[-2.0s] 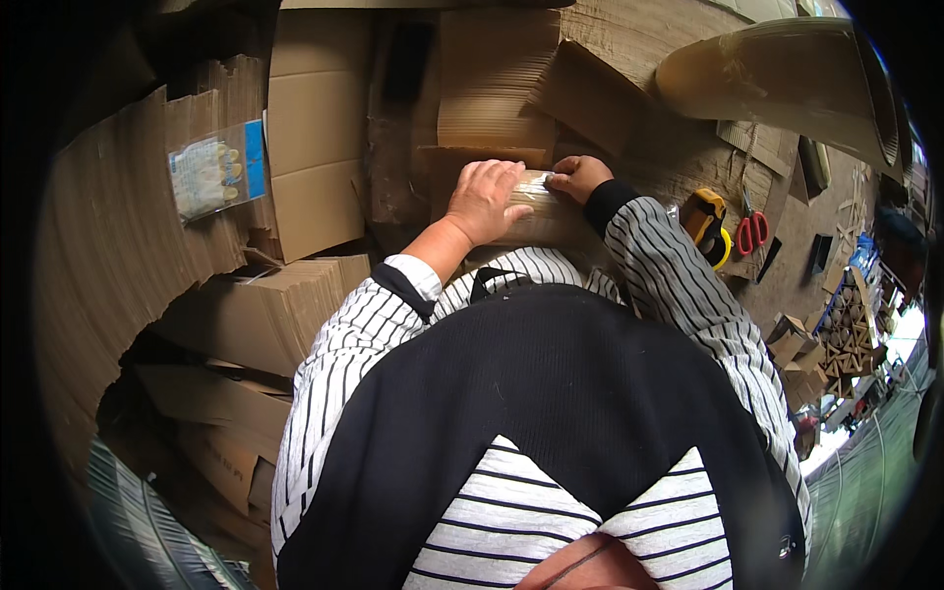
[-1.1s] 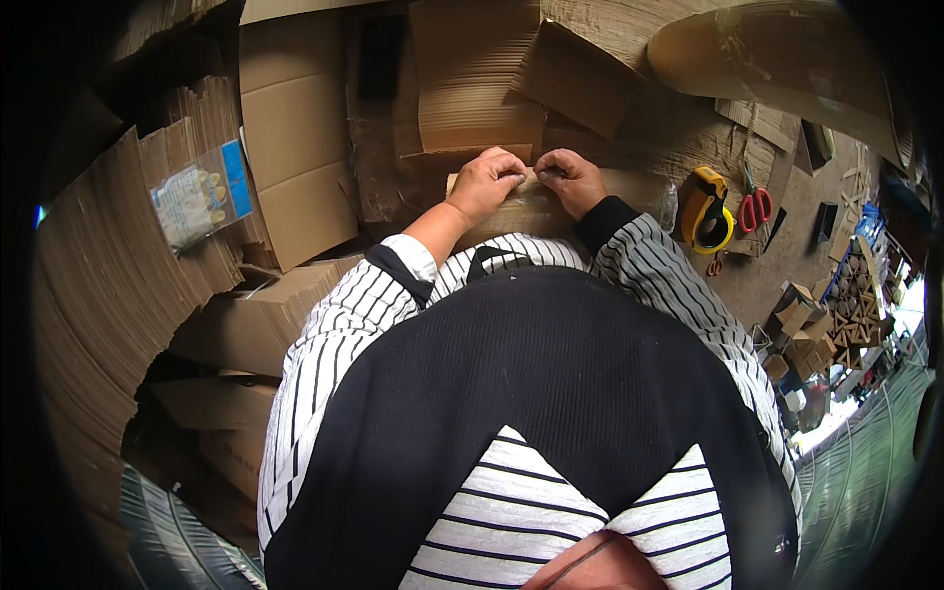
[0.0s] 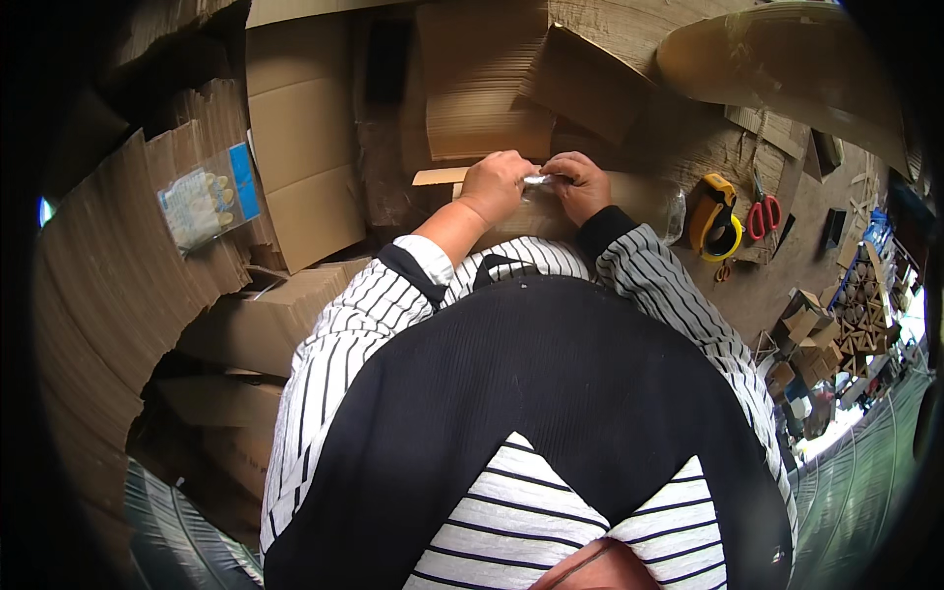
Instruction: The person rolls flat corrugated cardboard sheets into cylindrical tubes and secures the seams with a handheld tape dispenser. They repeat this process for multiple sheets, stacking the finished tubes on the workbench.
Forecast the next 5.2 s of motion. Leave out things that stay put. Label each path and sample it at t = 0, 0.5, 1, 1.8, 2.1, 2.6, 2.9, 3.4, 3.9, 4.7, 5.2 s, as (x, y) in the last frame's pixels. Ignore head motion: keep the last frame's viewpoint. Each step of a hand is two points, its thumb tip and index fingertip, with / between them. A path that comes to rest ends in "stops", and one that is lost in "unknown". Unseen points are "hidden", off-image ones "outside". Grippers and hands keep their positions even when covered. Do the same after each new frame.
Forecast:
left hand: (525, 179)/(530, 175) (514, 173)/(523, 170) (519, 192)/(521, 187) (528, 217)/(529, 184) (536, 234)/(531, 178) (493, 211)/(486, 156) (531, 213)/(540, 159) (488, 184)/(477, 147) (396, 195)/(387, 181) (415, 126)/(406, 117) (418, 76)/(426, 74)
right hand: (548, 180)/(544, 171) (546, 182)/(547, 173) (542, 176)/(542, 174) (548, 171)/(548, 168) (583, 187)/(581, 175) (601, 239)/(601, 201) (599, 238)/(597, 199) (604, 230)/(609, 194) (681, 243)/(702, 222) (637, 222)/(645, 189) (614, 241)/(632, 208)

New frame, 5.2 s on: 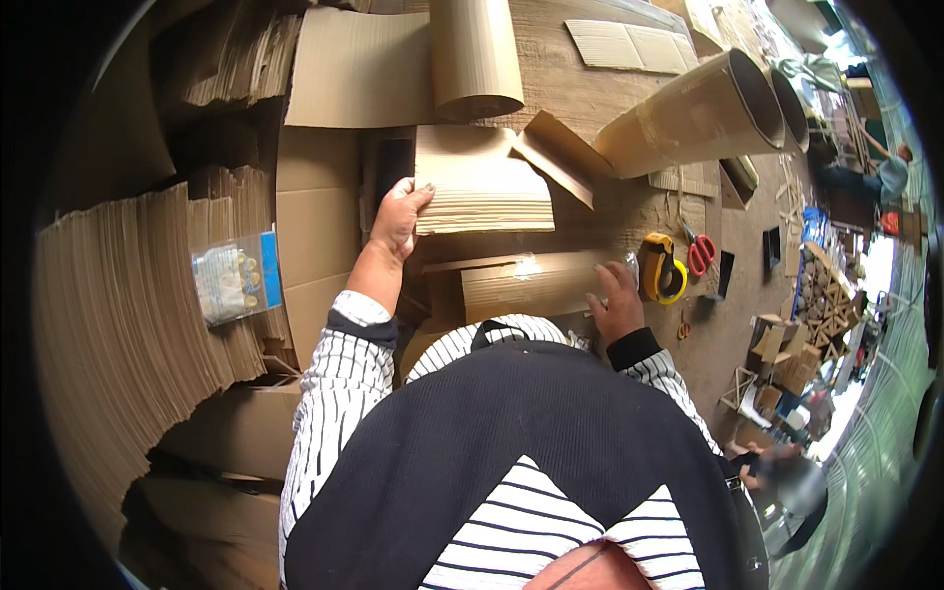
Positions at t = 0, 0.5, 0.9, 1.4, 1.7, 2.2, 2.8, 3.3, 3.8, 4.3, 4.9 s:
rolled corrugated cardboard tube: (546, 285) (575, 328) (575, 328) (575, 328) (575, 328) (575, 328) (575, 328) (548, 285) (563, 294) (570, 284) (567, 285)
curved corrugated cardboard sheet: (478, 180) (560, 192) (547, 331) (554, 341) (552, 235) (495, 283) (554, 231) (517, 170) stops
left hand: (430, 184)/(434, 183) (488, 260)/(489, 236) (503, 288)/(507, 265) (516, 332)/(523, 297) (434, 260)/(419, 229) (497, 333)/(503, 325) (458, 230)/(457, 215) (498, 240)/(504, 231) (503, 255)/(506, 252) (513, 255)/(517, 252) (508, 293)/(515, 276)
right hand: (590, 298)/(599, 268) (609, 271)/(605, 245) (659, 299)/(659, 291) (663, 304)/(664, 296) (630, 270)/(626, 257) (547, 304)/(540, 299) (608, 282)/(594, 274) (554, 272)/(573, 231) (525, 320)/(514, 277) (521, 307)/(529, 263) (522, 308)/(532, 266)

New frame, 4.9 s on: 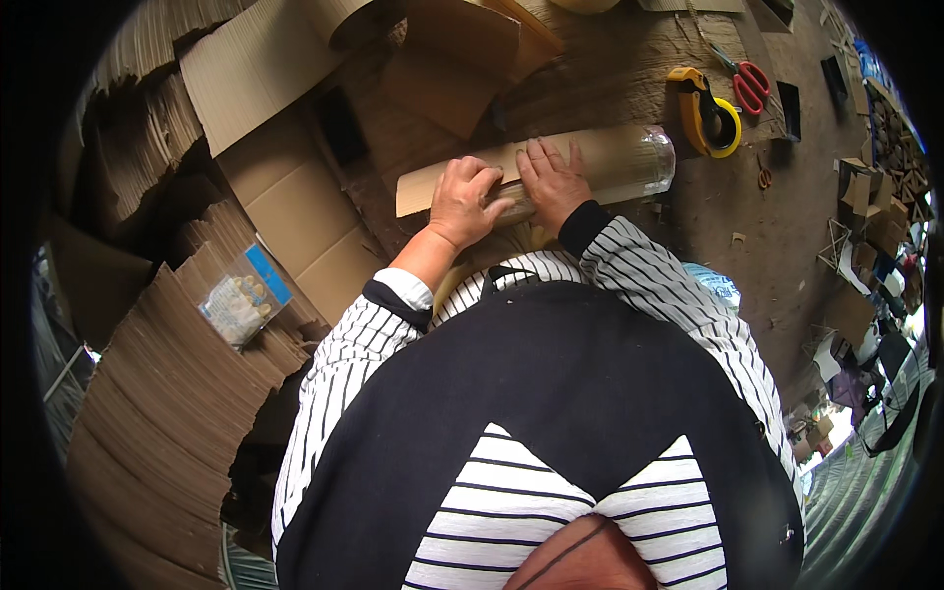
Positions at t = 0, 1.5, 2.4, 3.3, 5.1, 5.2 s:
rolled corrugated cardboard tube: (543, 177) (491, 188) (493, 183) (529, 184) (445, 230) (445, 230)
yellow tape dispenser: (705, 114) (533, 189) (526, 177) (575, 165) (535, 152) (509, 192)
left hand: (500, 199)/(498, 178) (510, 205)/(508, 183) (512, 202)/(511, 191) (520, 211)/(517, 189) (440, 154)/(431, 153) (419, 158)/(413, 168)
right hand: (531, 206)/(521, 156) (533, 171)/(554, 133) (532, 167)/(557, 125) (647, 162)/(614, 148) (644, 162)/(581, 86) (624, 230)/(582, 78)

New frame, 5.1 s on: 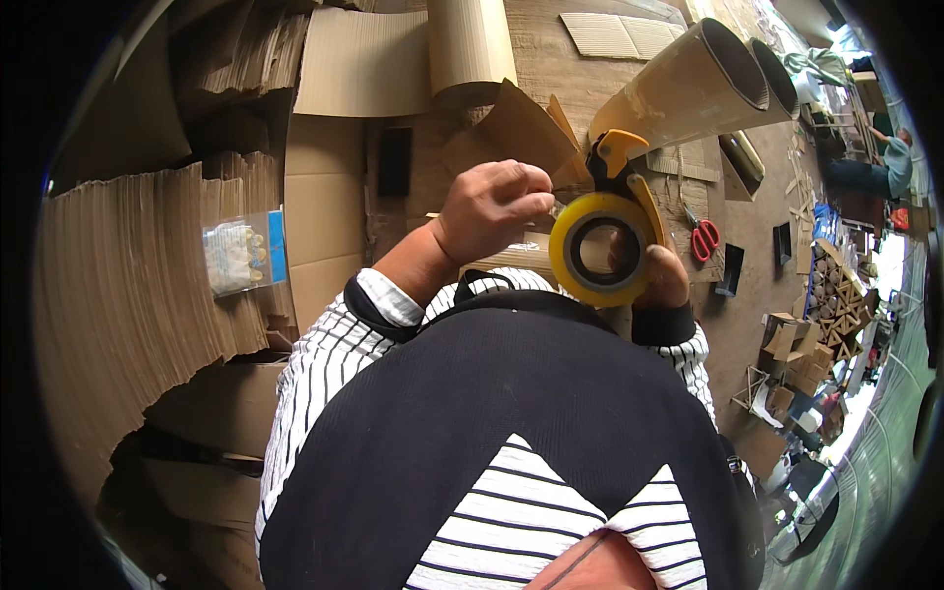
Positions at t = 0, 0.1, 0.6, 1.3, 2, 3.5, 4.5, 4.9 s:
rolled corrugated cardboard tube: (528, 252) (528, 252) (528, 252) (528, 252) (528, 252) (547, 271) (545, 274) (534, 260)
curved corrugated cardboard sheet: (509, 133) (509, 133) (509, 133) (509, 133) (509, 133) (492, 156) (474, 160) (474, 160)
yellow tape dispenser: (608, 224) (602, 234) (589, 252) (583, 261) (585, 279) (550, 292) (533, 314) (552, 308)
left hand: (543, 206)/(548, 202) (537, 201)/(539, 204) (511, 241)/(527, 210) (521, 221)/(536, 267) (507, 186)/(498, 195) (520, 215)/(513, 219) (512, 239)/(514, 223) (508, 289)/(523, 229)
right hand: (655, 248)/(624, 203) (646, 273)/(631, 199) (629, 312)/(623, 210) (625, 327)/(624, 221) (591, 312)/(613, 257) (544, 332)/(574, 284) (532, 355)/(557, 306) (554, 345)/(581, 293)

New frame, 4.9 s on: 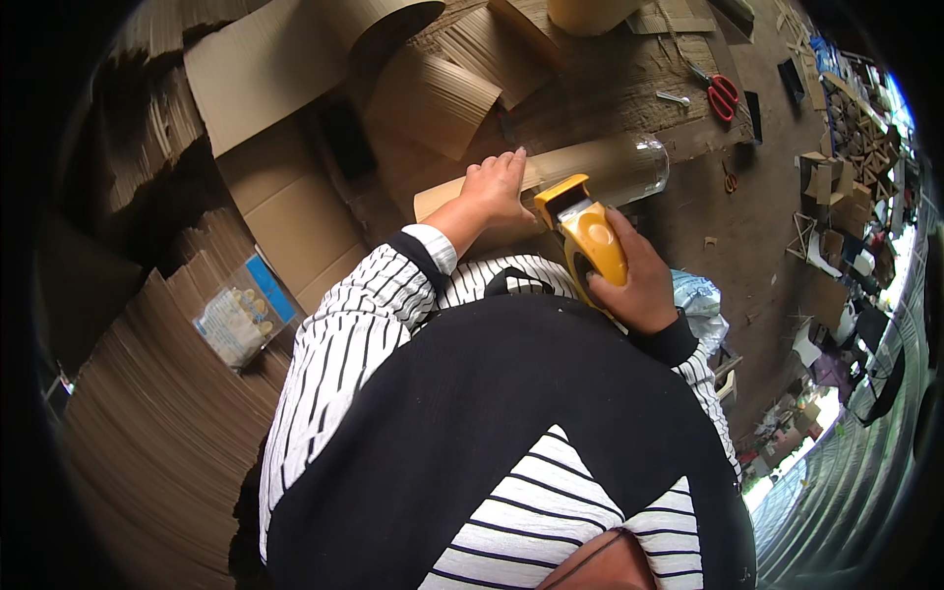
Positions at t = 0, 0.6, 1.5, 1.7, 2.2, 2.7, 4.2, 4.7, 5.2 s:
rolled corrugated cardboard tube: (546, 177) (548, 184) (548, 137) (549, 133) (551, 137) (556, 134) (554, 138) (550, 142) (556, 131)
yellow tape dispenser: (584, 236) (576, 259) (553, 184) (551, 177) (549, 175) (540, 168) (545, 215) (598, 233) (683, 184)
left hand: (529, 220)/(520, 148) (526, 211)/(519, 152) (516, 191)/(515, 173) (519, 178)/(501, 145) (477, 171)/(435, 129) (496, 178)/(463, 129) (495, 170)/(459, 116) (493, 167)/(466, 140) (543, 168)/(537, 105)
right hand: (599, 277)/(612, 209) (590, 303)/(598, 242) (570, 196)/(569, 142) (563, 186)/(568, 133) (557, 185)/(567, 134) (544, 191)/(560, 135) (552, 236)/(565, 198) (603, 235)/(615, 214) (688, 183)/(698, 159)

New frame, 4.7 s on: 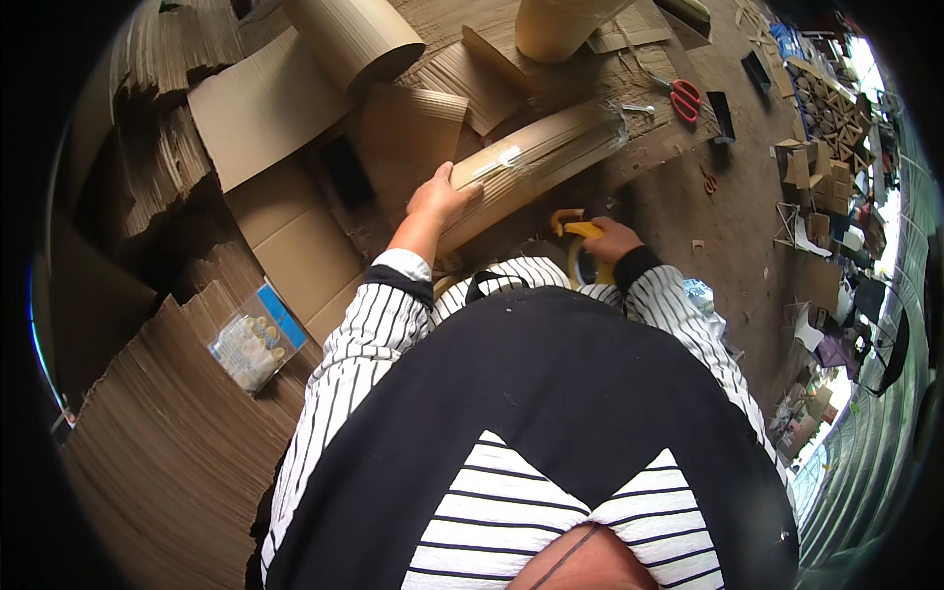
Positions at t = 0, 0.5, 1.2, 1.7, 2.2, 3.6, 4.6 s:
rolled corrugated cardboard tube: (528, 162) (532, 151) (520, 164) (527, 161) (444, 179) (502, 173) (567, 181)
curved corrugated cardboard sheet: (413, 133) (413, 133) (413, 133) (413, 133) (413, 133) (420, 106) (488, 189)
folded corrugated cardboard sheet: (475, 80) (475, 80) (475, 80) (482, 57) (515, 114) (431, 25) (431, 25)
yellow tape dispenser: (581, 240) (653, 184) (623, 96) stops
left hand: (478, 190)/(451, 169) (524, 187)/(513, 130) (508, 210)/(503, 162) (503, 182)/(460, 161) (479, 160)/(487, 146) (468, 195)/(451, 179) (465, 258)/(438, 243)
right hand: (586, 242)/(596, 222) (659, 182)/(667, 159) (550, 108)/(546, 76) (546, 67)/(553, 69) (589, 89)/(570, 91) (481, 91)/(469, 91) (531, 146)/(513, 137)

